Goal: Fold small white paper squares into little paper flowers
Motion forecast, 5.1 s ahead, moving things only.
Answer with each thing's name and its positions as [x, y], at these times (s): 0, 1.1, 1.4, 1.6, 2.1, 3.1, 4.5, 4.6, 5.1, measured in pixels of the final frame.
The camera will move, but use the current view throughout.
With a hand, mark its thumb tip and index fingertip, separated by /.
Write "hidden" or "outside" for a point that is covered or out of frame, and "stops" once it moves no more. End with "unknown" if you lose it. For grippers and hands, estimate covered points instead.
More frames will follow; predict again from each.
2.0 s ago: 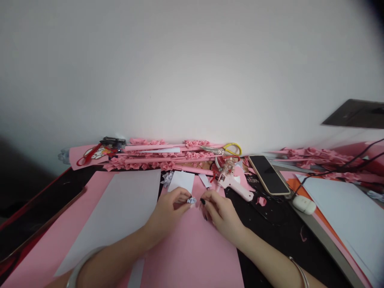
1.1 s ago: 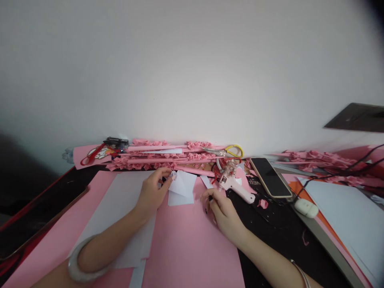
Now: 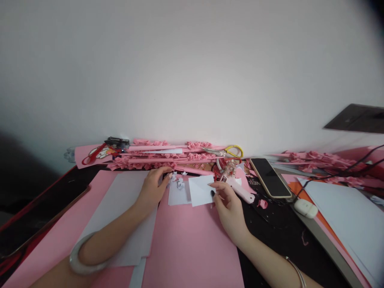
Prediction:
white paper square: [202, 190] [194, 197] [192, 198] [192, 199] [195, 198] [199, 195] [196, 200] [197, 200] [197, 205]
left hand: [170, 174]/[173, 169] [193, 196]/[200, 196] [191, 193]/[199, 192] [194, 197]/[201, 194] [195, 198]/[200, 203] [193, 198]/[194, 210] [186, 191]/[192, 183] [188, 192]/[192, 183] [192, 196]/[197, 190]
right hand: [216, 196]/[211, 186] [210, 202]/[198, 188] [205, 208]/[192, 190] [203, 208]/[191, 192] [205, 207]/[200, 189] [207, 203]/[201, 187] [207, 198]/[198, 188] [208, 199]/[199, 188] [211, 205]/[198, 194]

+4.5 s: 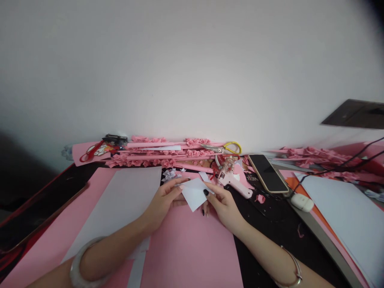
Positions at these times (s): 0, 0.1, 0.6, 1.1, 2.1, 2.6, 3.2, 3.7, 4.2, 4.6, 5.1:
left hand: [184, 185]/[190, 178] [186, 186]/[190, 178] [190, 190]/[195, 184] [195, 201]/[201, 189] [195, 205]/[204, 189] [195, 205]/[203, 188] [195, 206]/[204, 188] [196, 207]/[204, 190] [195, 209]/[201, 195] [196, 208]/[199, 197] [195, 209]/[199, 198]
right hand: [205, 192]/[196, 182] [206, 193]/[197, 183] [209, 199]/[196, 187] [205, 201]/[192, 191] [201, 204]/[190, 195] [202, 204]/[190, 197] [206, 194]/[198, 182] [207, 201]/[193, 193] [200, 207]/[188, 198] stops

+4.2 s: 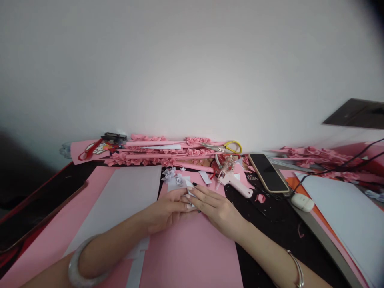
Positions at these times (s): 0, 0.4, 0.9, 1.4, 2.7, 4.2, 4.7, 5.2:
right hand: [200, 207]/[188, 198] [200, 207]/[188, 198] [202, 209]/[187, 198] [201, 210]/[188, 198] [201, 212]/[188, 197] [201, 210]/[187, 197] [200, 211]/[187, 198] [206, 200]/[203, 190]

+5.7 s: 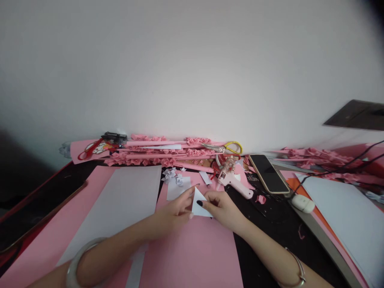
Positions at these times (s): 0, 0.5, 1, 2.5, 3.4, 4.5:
white paper square: [200, 205] [201, 205] [200, 207] [204, 228] [203, 212] [199, 214]
left hand: [198, 214]/[201, 186] [200, 217]/[205, 196] [196, 209]/[189, 212] [203, 229]/[191, 228] [201, 213]/[191, 216] [196, 206]/[196, 198]
right hand: [200, 202]/[208, 211] [201, 199]/[208, 211] [197, 203]/[210, 212] [196, 212]/[210, 214] [202, 197]/[204, 206] [199, 205]/[201, 203]

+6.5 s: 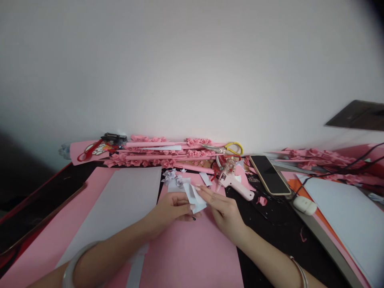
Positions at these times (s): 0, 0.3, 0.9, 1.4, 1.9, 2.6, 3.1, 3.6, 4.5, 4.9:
white paper square: [196, 198] [195, 199] [194, 199] [194, 198] [194, 198] [193, 199] [198, 208] [202, 199] [202, 200] [202, 209]
left hand: [197, 206]/[202, 204] [196, 206]/[201, 199] [196, 207]/[202, 198] [195, 206]/[201, 198] [195, 208]/[200, 200] [195, 209]/[201, 199] [197, 216]/[195, 187] [199, 213]/[204, 211] [195, 208]/[194, 220] [197, 209]/[193, 220]
right hand: [211, 202]/[197, 190] [211, 203]/[195, 193] [209, 203]/[193, 196] [208, 204]/[193, 197] [210, 203]/[193, 197] [207, 206]/[192, 198] [206, 204]/[202, 198] [202, 197]/[207, 205] [199, 204]/[200, 209] [204, 202]/[201, 215]

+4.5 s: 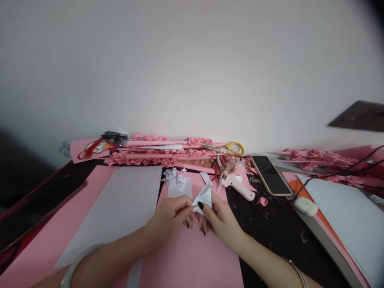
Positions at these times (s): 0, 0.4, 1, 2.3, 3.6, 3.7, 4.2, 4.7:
white paper square: [203, 200] [203, 208] [203, 201] [202, 202] [199, 207] stops
left hand: [196, 207]/[195, 219] [198, 209]/[195, 219] [193, 203]/[193, 202] [194, 204]/[196, 207] [194, 206]/[196, 203] [194, 205]/[196, 199] [196, 205]/[195, 192] [195, 202]/[193, 185]
right hand: [200, 204]/[201, 209] [206, 202]/[202, 215] [204, 198]/[200, 208] [200, 201]/[202, 205] [208, 203]/[202, 206] stops

